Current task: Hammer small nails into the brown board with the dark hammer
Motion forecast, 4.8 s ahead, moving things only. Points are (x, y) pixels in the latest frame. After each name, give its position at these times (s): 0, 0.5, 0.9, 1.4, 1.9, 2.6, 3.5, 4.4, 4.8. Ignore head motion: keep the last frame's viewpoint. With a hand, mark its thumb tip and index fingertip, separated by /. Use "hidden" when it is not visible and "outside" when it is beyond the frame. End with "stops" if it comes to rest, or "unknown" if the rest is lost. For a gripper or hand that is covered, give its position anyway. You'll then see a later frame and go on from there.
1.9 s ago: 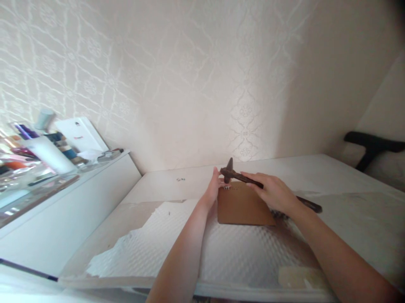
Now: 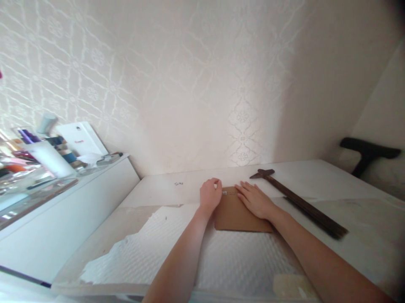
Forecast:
small metal nail: hidden hidden (176, 183) (186, 172) (224, 183) (228, 189) stops
left hand: (220, 181)/(220, 182) (174, 179)/(174, 179) (175, 183)/(173, 183) (187, 172)/(186, 174) (225, 181)/(225, 181) (228, 190)/(229, 189) stops

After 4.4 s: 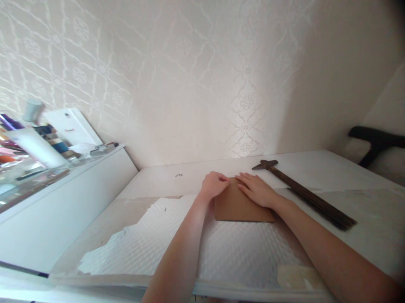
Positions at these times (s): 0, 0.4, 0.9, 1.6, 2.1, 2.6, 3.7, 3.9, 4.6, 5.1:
dark long-handled hammer: (297, 188) (297, 188) (295, 184) (286, 172) (282, 174) (283, 176) (282, 177) (281, 177) (270, 181) (270, 182)
right hand: (238, 186)/(235, 178) (250, 175)/(248, 168) (282, 177)/(284, 169) (275, 164)/(276, 155) (269, 166)/(270, 156) (269, 166)/(271, 156) (268, 167)/(269, 156) (267, 167)/(267, 156) (250, 177)/(244, 169) (249, 178)/(242, 170)

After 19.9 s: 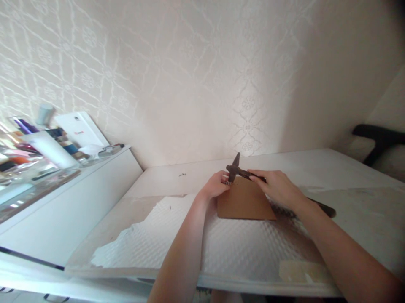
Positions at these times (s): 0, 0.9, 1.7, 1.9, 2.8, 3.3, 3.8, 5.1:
left hand: (228, 189)/(233, 180) (229, 189)/(233, 179) (219, 181)/(219, 177) (221, 183)/(221, 179) (221, 184)/(221, 180) (221, 184)/(221, 180) (235, 203)/(226, 178) (235, 199)/(227, 177)

